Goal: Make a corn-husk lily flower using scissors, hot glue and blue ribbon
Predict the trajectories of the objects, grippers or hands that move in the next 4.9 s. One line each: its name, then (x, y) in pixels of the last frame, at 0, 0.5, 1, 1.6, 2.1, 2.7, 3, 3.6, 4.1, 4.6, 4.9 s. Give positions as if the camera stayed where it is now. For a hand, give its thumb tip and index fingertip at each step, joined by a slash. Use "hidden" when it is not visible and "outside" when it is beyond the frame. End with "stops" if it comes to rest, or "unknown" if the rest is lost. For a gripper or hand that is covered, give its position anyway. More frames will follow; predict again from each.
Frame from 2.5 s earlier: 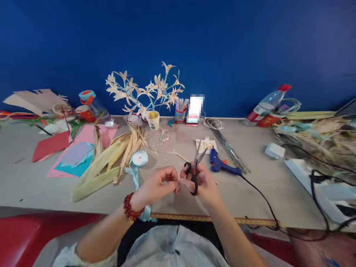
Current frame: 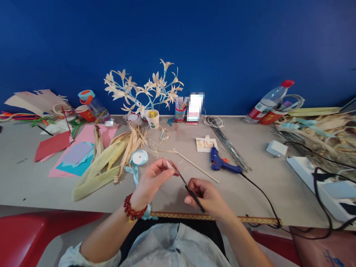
black-handled scissors: (188, 187) (188, 189) (189, 189) (188, 189) (190, 188) (189, 179) (188, 180) (181, 180) stops
small corn-husk strip: (170, 165) (172, 170) (174, 175) (175, 175) (173, 179) (173, 176) (175, 173) (170, 154) (176, 154) stops
left hand: (174, 170)/(173, 172) (178, 174)/(173, 177) (179, 179)/(178, 180) (178, 180)/(178, 181) (176, 184)/(174, 185) (172, 174)/(173, 179) (173, 169)/(175, 176) (171, 151)/(169, 154) (173, 155)/(175, 158) (167, 155)/(169, 158) (174, 156)/(176, 159)
right hand: (184, 200)/(195, 196) (186, 203)/(198, 198) (186, 204)/(199, 198) (186, 203)/(200, 198) (187, 201)/(204, 195) (189, 185)/(196, 182) (191, 184)/(195, 180) (176, 156)/(172, 156) (178, 153)/(177, 156) (181, 154)/(181, 158) (177, 156)/(179, 159)

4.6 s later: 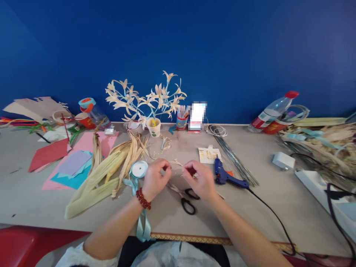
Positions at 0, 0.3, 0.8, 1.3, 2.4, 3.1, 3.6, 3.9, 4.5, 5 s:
left hand: (169, 169)/(171, 172) (176, 171)/(179, 174) (175, 172)/(178, 173) (174, 171)/(176, 174) (176, 173)/(178, 177) (174, 171)/(175, 175) (174, 171)/(175, 176) (174, 171)/(176, 176) (173, 171)/(175, 176) (173, 170)/(175, 173)
right hand: (184, 169)/(184, 173) (180, 171)/(181, 174) (181, 172)/(181, 176) (181, 172)/(181, 175) (181, 173)/(180, 174) (188, 167)/(186, 168) (187, 167)/(186, 168) (187, 168)/(186, 169) (188, 168)/(186, 168) (189, 164)/(187, 168)

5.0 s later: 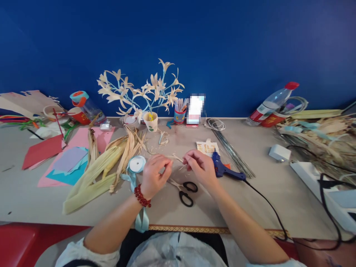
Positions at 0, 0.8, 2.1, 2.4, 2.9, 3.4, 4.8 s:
small corn-husk strip: (177, 163) (177, 168) hidden hidden hidden hidden (170, 166)
left hand: (171, 164)/(173, 166) (169, 168)/(179, 163) (179, 185)/(187, 183) (179, 186)/(185, 184) (171, 180)/(178, 178) (155, 157)/(159, 154) (170, 161)/(171, 166)
right hand: (187, 157)/(185, 161) (180, 169)/(181, 172) (174, 148)/(173, 150) (168, 139)/(169, 141) (178, 148)/(178, 151) (172, 159)/(169, 160) (177, 166)/(180, 171)

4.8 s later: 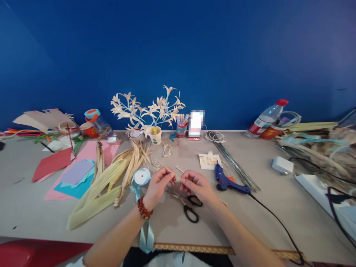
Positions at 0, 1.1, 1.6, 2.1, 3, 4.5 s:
black-handled scissors: (186, 205) (188, 204) (188, 183) (178, 183) (180, 186) (183, 187)
small corn-husk strip: (174, 178) (165, 167) (160, 164) (159, 164) (163, 167) (168, 170)
left hand: (173, 173)/(174, 178) (170, 169)/(168, 173) (167, 169)/(166, 175) (165, 166)/(166, 171) (169, 170)/(167, 173) (173, 175)/(170, 178)
right hand: (181, 179)/(183, 184) (199, 212)/(198, 209) (190, 191)/(191, 192) (179, 193)/(181, 191) (177, 191)/(186, 194) (180, 194)/(191, 194)

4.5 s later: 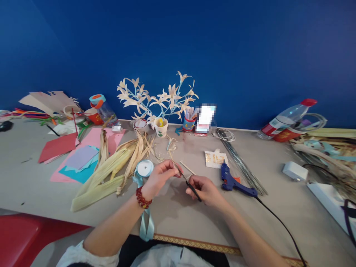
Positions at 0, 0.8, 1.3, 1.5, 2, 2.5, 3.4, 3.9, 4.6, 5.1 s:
black-handled scissors: (187, 183) (189, 184) (195, 181) (209, 171) (196, 180) (205, 171) (190, 184) stops
small corn-husk strip: (174, 165) (174, 166) (176, 165) (183, 169) (187, 182) (186, 178) (167, 158) (168, 160) (170, 161) (171, 162)
left hand: (179, 170)/(176, 174) (177, 172)/(175, 175) (175, 168)/(171, 175) (181, 175)/(176, 181) (184, 182)/(183, 185) (182, 169)/(180, 172) (168, 157)/(168, 160) (168, 157)/(169, 160) (169, 158)/(169, 161) (171, 159)/(170, 162)
right hand: (184, 190)/(195, 191) (186, 191)/(199, 190) (198, 193)/(198, 190) (202, 181)/(203, 174) (190, 185)/(197, 181) (193, 177)/(198, 174) (185, 194)/(197, 193) (185, 194)/(197, 194) (185, 193)/(197, 194) (185, 190)/(195, 194)

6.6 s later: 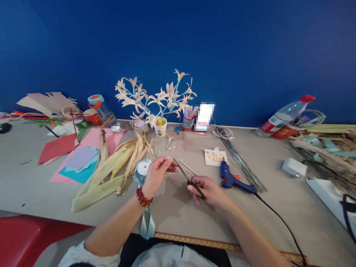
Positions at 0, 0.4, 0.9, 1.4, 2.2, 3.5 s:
black-handled scissors: (189, 181) (189, 181) (189, 182) (189, 182) (190, 183) (201, 171)
small corn-husk strip: (170, 159) (170, 158) (170, 159) (178, 162) (179, 164) (189, 180)
left hand: (172, 160)/(174, 163) (172, 160)/(174, 163) (172, 160)/(174, 164) (178, 166)/(179, 172) (178, 167)/(177, 175) (188, 179)/(186, 181)
right hand: (186, 186)/(195, 192) (187, 186)/(195, 192) (185, 188)/(198, 191) (187, 189)/(196, 192) (187, 191)/(199, 192) (191, 180)/(197, 174)

